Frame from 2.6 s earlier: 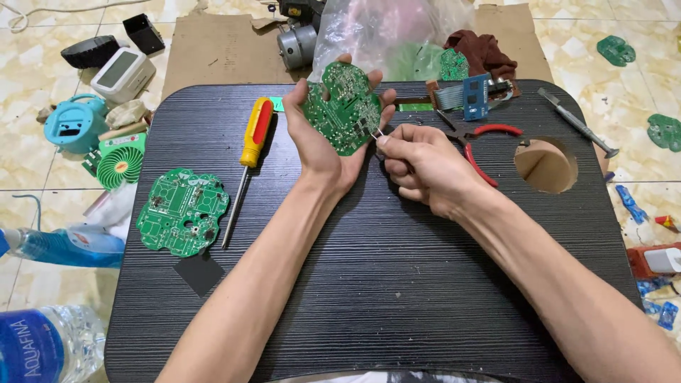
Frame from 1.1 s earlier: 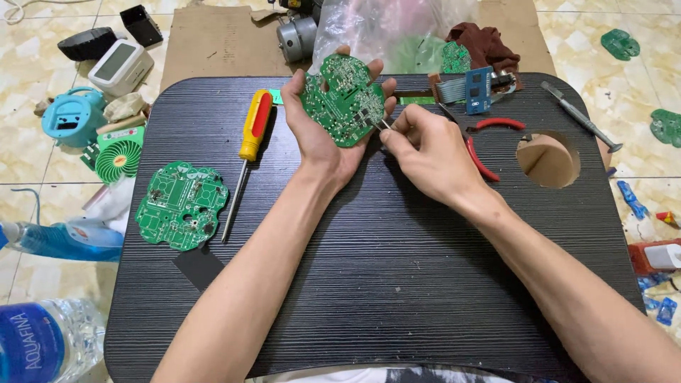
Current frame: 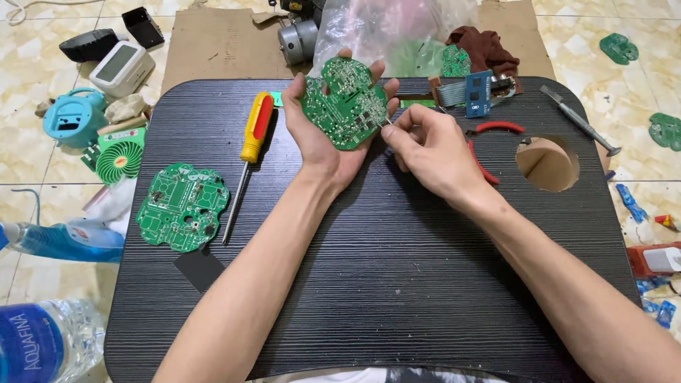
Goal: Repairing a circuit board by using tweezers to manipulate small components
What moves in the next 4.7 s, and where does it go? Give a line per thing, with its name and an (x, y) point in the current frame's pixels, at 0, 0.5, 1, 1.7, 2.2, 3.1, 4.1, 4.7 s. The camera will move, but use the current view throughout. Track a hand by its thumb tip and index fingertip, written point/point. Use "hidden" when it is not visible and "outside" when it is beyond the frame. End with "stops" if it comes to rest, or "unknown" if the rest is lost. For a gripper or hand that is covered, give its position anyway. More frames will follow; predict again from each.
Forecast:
left hand: (304, 77)/(350, 54) (309, 76)/(357, 53) (310, 84)/(357, 58) (301, 84)/(352, 63) (305, 88)/(352, 65) (307, 87)/(357, 65) (311, 81)/(365, 63) (312, 79)/(364, 63)
right hand: (384, 128)/(399, 144) (385, 135)/(398, 141) (377, 138)/(394, 153) (389, 138)/(389, 128) (381, 139)/(397, 147) (380, 136)/(397, 146) (386, 135)/(404, 144) (388, 129)/(393, 144)

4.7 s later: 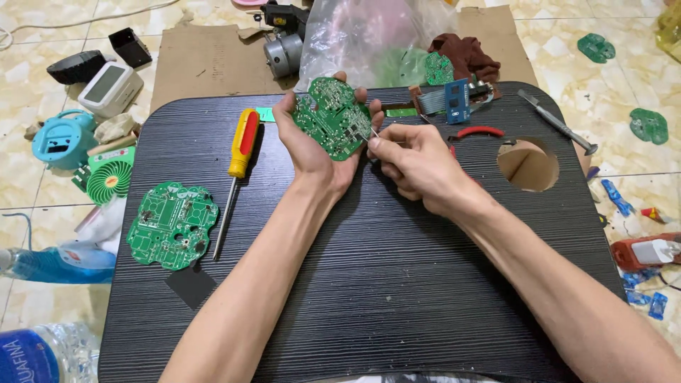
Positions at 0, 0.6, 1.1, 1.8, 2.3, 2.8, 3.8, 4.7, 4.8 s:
left hand: (292, 94)/(343, 77) (296, 87)/(346, 72) (316, 85)/(350, 70) (305, 107)/(337, 92) (305, 100)/(338, 78) (311, 101)/(344, 76) (313, 110)/(340, 71) (305, 105)/(334, 78) (302, 105)/(332, 77)
right hand: (369, 139)/(375, 154) (370, 139)/(370, 154) (371, 142)/(374, 155) (374, 126)/(369, 139) (373, 141)/(378, 160) (376, 149)/(385, 161) (365, 141)/(372, 161) (369, 136)/(374, 158) (372, 140)/(386, 164)

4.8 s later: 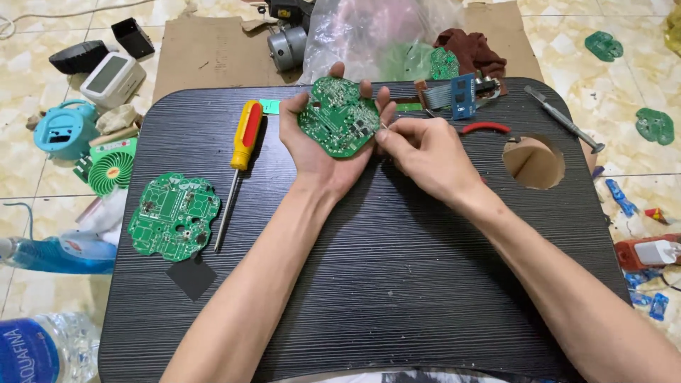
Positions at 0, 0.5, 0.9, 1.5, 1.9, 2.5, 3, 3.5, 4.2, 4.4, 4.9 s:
metal tweezers: (382, 127) (379, 132) (381, 149) (386, 129) (382, 133) (381, 134) (379, 135) (373, 135) stops
left hand: (309, 96)/(339, 68) (321, 96)/(352, 60) (315, 99)/(343, 65) (307, 83)/(345, 63) (307, 82)/(344, 62) (304, 80)/(346, 62) (304, 80)/(345, 61) (303, 79)/(351, 62) (301, 78)/(344, 62) (299, 77)/(343, 60) (306, 75)/(349, 60)
right hand: (379, 134)/(392, 158) (374, 138)/(387, 160) (374, 133)/(372, 153) (381, 132)/(387, 127) (384, 136)/(381, 128) (381, 136)/(381, 133) (378, 137)/(379, 132) (374, 143)/(385, 150) (374, 141)/(378, 139) stops

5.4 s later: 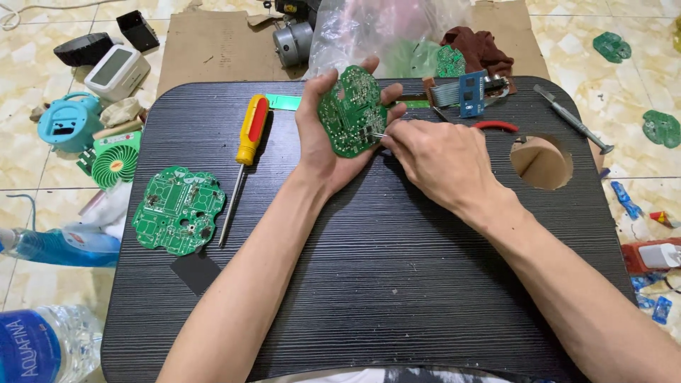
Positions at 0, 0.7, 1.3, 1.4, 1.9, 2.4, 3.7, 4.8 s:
green flower-shaped circuit board: (352, 111) (345, 109) (347, 111) (349, 111) (342, 107) (332, 107) (331, 106) (355, 122)
metal tweezers: (381, 136) (392, 129) (387, 134) (383, 137) (390, 128) (403, 121) (434, 136) (383, 149)
left hand: (332, 72)/(378, 62) (312, 71)/(358, 60) (314, 73)/(366, 64) (312, 72)/(365, 64) (296, 72)/(354, 62) (288, 75)/(337, 57) (282, 79)/(334, 58) (337, 68)/(391, 89)
right hand: (383, 139)/(396, 137) (391, 133)/(401, 145) (389, 141)/(396, 148) (382, 144)/(391, 153) (392, 132)/(394, 129) (402, 126)/(406, 116) (435, 75)/(433, 91) (386, 160)/(391, 162)

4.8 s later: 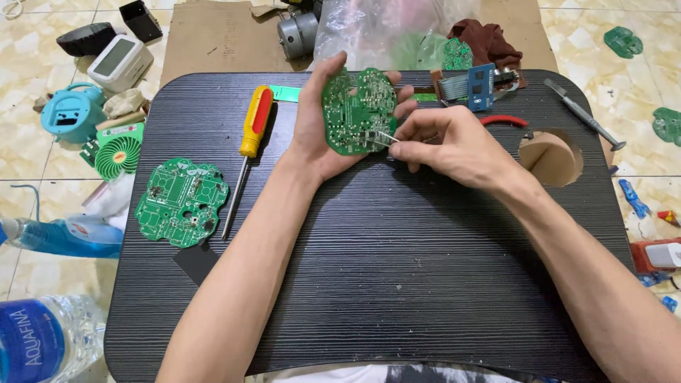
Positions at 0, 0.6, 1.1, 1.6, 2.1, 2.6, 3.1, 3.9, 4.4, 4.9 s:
green flower-shaped circuit board: (359, 112) (366, 115) (361, 111) (358, 108) (357, 107) (360, 108) (354, 102) (344, 100) stops
metal tweezers: (387, 139) (385, 142) (386, 137) (385, 135) (390, 132) (396, 123) (398, 128) (383, 135) (387, 131) (387, 140)
left hand: (341, 55)/(397, 78) (357, 60)/(407, 85) (346, 64)/(396, 75) (339, 58)/(389, 70) (331, 56)/(384, 68) (334, 58)/(389, 69) (319, 55)/(379, 56) (309, 69)/(363, 50) (314, 64)/(369, 57) (311, 69)/(362, 50)
right hand: (389, 151)/(395, 153) (388, 152)/(403, 158) (383, 145)/(403, 152) (384, 144)/(404, 151) (386, 140)/(400, 146) (391, 131)/(404, 147) (391, 139)/(401, 141) (375, 134)/(394, 146) (375, 133)/(399, 138) (382, 132)/(391, 141)

